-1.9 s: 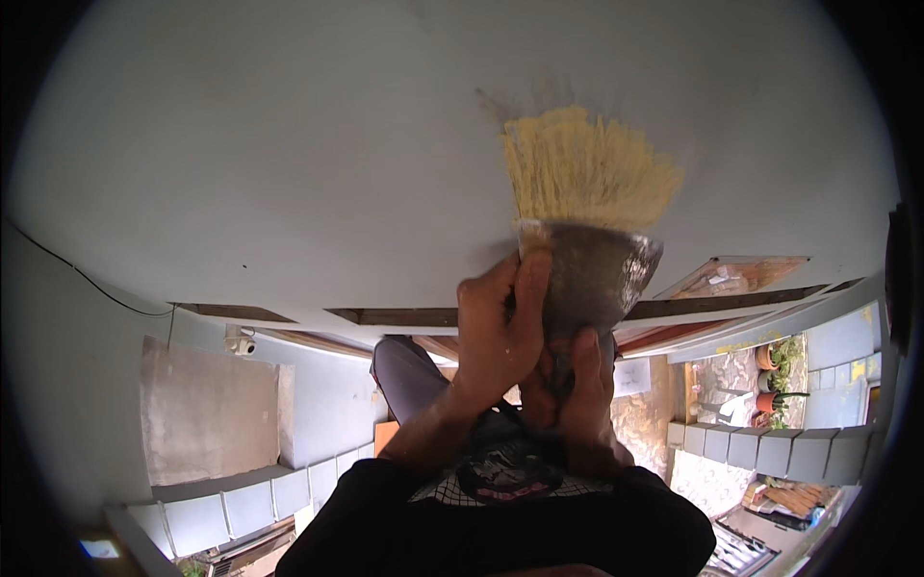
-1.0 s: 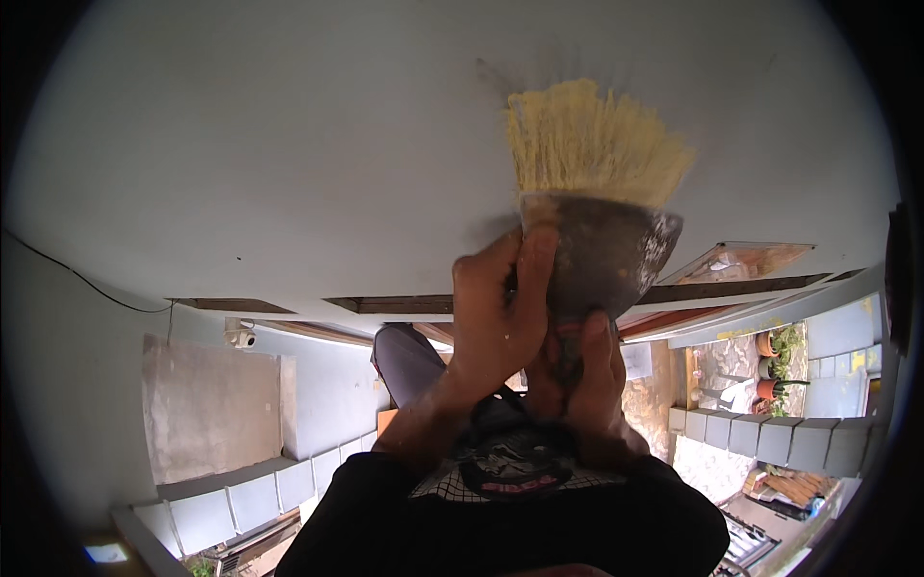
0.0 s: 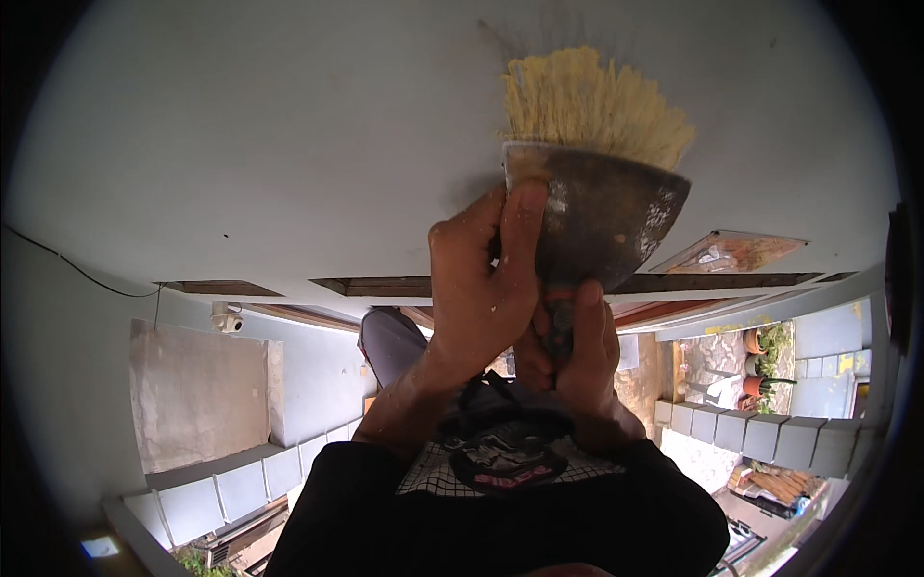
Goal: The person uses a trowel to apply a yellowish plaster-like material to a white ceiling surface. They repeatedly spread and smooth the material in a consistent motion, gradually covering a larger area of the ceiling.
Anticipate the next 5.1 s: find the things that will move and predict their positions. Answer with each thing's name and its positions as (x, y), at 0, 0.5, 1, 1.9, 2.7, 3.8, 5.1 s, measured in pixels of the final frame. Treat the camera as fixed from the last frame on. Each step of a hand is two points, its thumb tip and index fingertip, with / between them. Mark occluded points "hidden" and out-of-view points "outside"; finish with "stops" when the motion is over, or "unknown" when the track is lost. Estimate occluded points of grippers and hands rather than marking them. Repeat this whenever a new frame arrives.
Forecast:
wide metal putty knife: (585, 242) (594, 238) (585, 249) (597, 239) (607, 192) (568, 266) (601, 229)
left hand: (530, 201)/(534, 240) (539, 185)/(549, 228) (534, 184)/(536, 233) (553, 178)/(551, 216) (543, 151)/(538, 198) (519, 215)/(524, 246) (544, 206)/(546, 224)
right hand: (595, 277)/(535, 333) (605, 277)/(536, 339) (601, 285)/(536, 334) (630, 271)/(553, 329) (623, 252)/(547, 312) (572, 290)/(515, 333) (601, 290)/(536, 328)

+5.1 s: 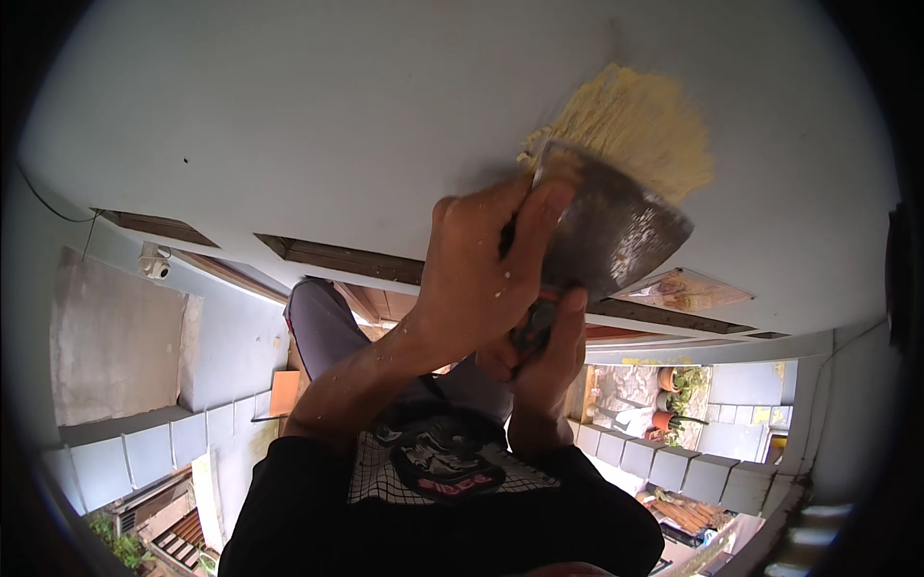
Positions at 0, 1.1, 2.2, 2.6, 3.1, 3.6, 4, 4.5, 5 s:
wide metal putty knife: (592, 245) (602, 234) (580, 259) (552, 282) (551, 255) (541, 284) (529, 288) (546, 285) (552, 279)
left hand: (549, 210)/(541, 228) (569, 183)/(554, 220) (553, 209)/(549, 222) (532, 234)/(520, 261) (537, 205)/(523, 253) (524, 236)/(511, 269) (510, 247)/(502, 276) (519, 245)/(520, 261) (522, 243)/(522, 261)
right hand: (575, 302)/(501, 327) (598, 288)/(520, 325) (583, 302)/(509, 328) (556, 308)/(496, 340) (546, 295)/(489, 316) (548, 305)/(492, 337) (531, 308)/(485, 343) (544, 312)/(496, 326) (547, 316)/(497, 325)

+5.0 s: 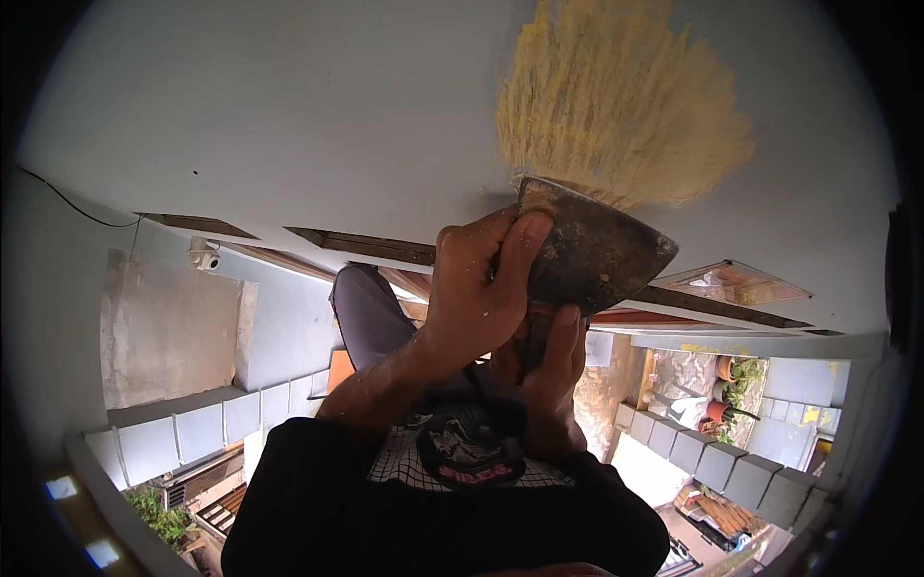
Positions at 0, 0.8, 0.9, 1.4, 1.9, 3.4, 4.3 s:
wide metal putty knife: (575, 267) (572, 285) (567, 277) (572, 266) (579, 262) (605, 261) (573, 269)
left hand: (534, 228)/(540, 246) (534, 240)/(535, 261) (533, 233)/(534, 256) (528, 226)/(529, 263) (534, 223)/(537, 257) (563, 217)/(554, 252) (539, 219)/(527, 257)
right hand: (571, 307)/(517, 316) (572, 311)/(520, 337) (573, 304)/(518, 331) (573, 312)/(528, 311) (566, 312)/(531, 315) (608, 302)/(544, 326) (587, 291)/(525, 325)

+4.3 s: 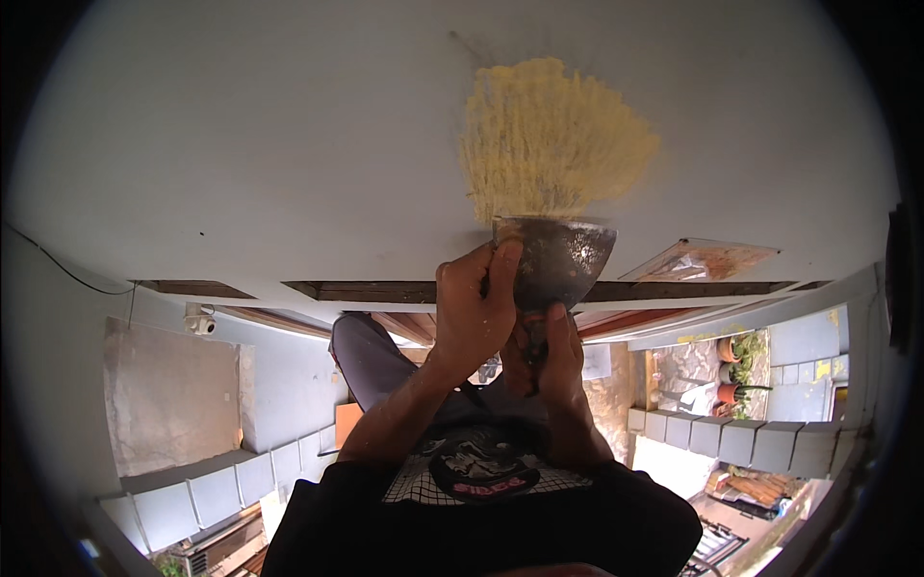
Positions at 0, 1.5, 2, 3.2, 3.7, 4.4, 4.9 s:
wide metal putty knife: (547, 277) (588, 272) (564, 289) (555, 302) (603, 278) (590, 262) (584, 266)
left hand: (510, 238)/(505, 274) (560, 239)/(550, 271) (544, 252)/(537, 287) (527, 273)/(527, 291) (543, 305)/(567, 289) (612, 283)/(643, 264) (603, 280)/(632, 268)
right hand: (563, 294)/(515, 335) (602, 288)/(546, 329) (564, 312)/(525, 332) (559, 332)/(527, 334) (591, 334)/(620, 292) (576, 329)/(610, 284) (561, 327)/(594, 285)

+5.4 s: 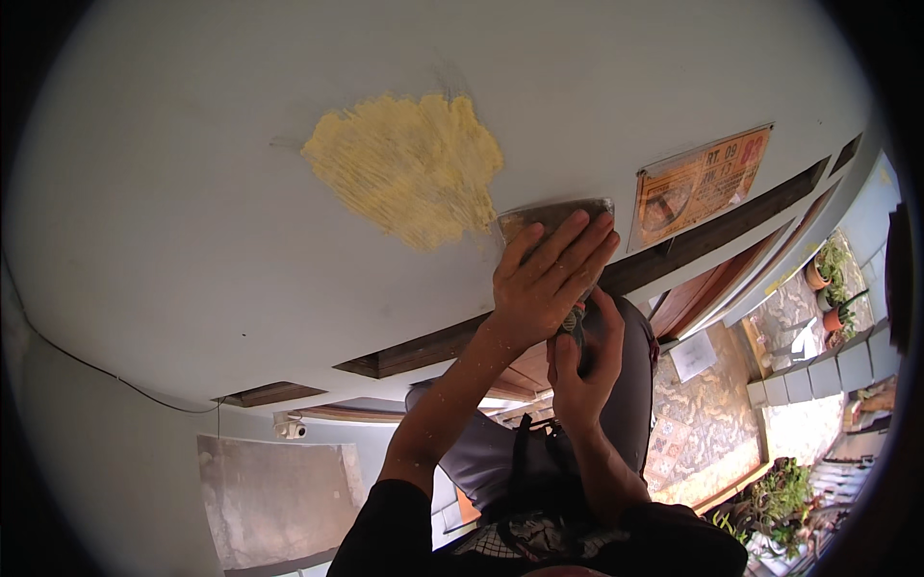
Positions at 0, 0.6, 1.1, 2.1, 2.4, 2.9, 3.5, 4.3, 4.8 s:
wide metal putty knife: (563, 260) (577, 267) (583, 265) (584, 264) (599, 263) (554, 301) (552, 278) (580, 267) (583, 269)
left hand: (600, 267)/(608, 238) (610, 262)/(623, 235) (615, 270)/(624, 240) (619, 272)/(631, 247) (634, 286)/(657, 270) (590, 311)/(582, 314) (581, 289)/(571, 269) (616, 274)/(620, 241) (625, 280)/(624, 244)
right hand: (564, 331)/(587, 292) (577, 355)/(597, 322) (589, 350)/(604, 319) (583, 350)/(613, 313) (593, 356)/(601, 317) (581, 375)/(595, 341) (575, 356)/(591, 310) (590, 332)/(606, 298) (591, 342)/(613, 313)

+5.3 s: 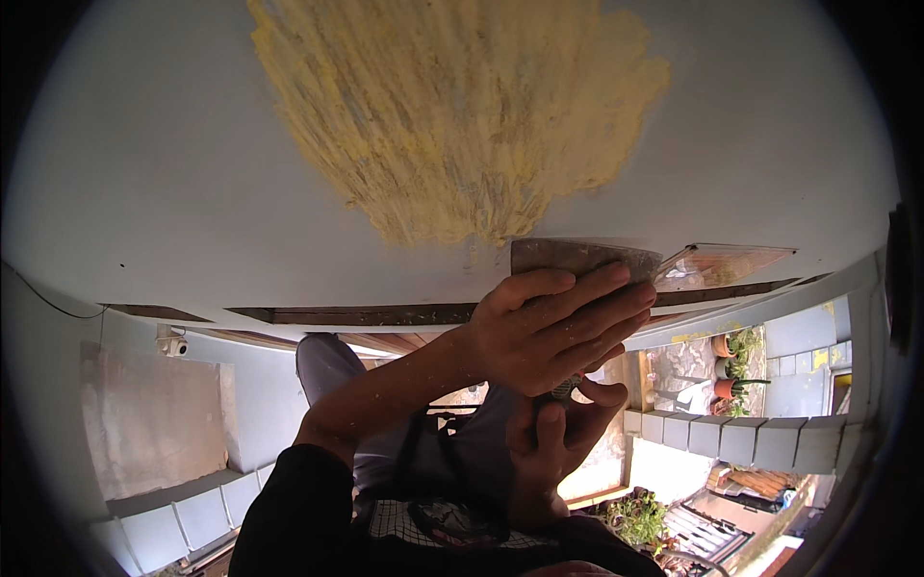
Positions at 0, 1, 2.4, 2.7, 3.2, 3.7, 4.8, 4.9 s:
wide metal putty knife: (575, 313) (578, 305) (605, 296) (613, 277) (569, 304) (564, 302) (574, 317) (571, 321)
left hand: (619, 336)/(634, 308) (623, 334)/(634, 312) (587, 331)/(608, 307) (448, 274)/(464, 237) (447, 290)/(466, 269) (515, 256)/(519, 291) (533, 266)/(532, 300) (532, 276)/(530, 308)
right hand: (554, 397)/(580, 369) (549, 392)/(580, 371) (604, 384)/(632, 362) (590, 372)/(627, 342) (543, 378)/(552, 338) (560, 379)/(494, 371) (563, 372)/(514, 372) (568, 374)/(516, 370)

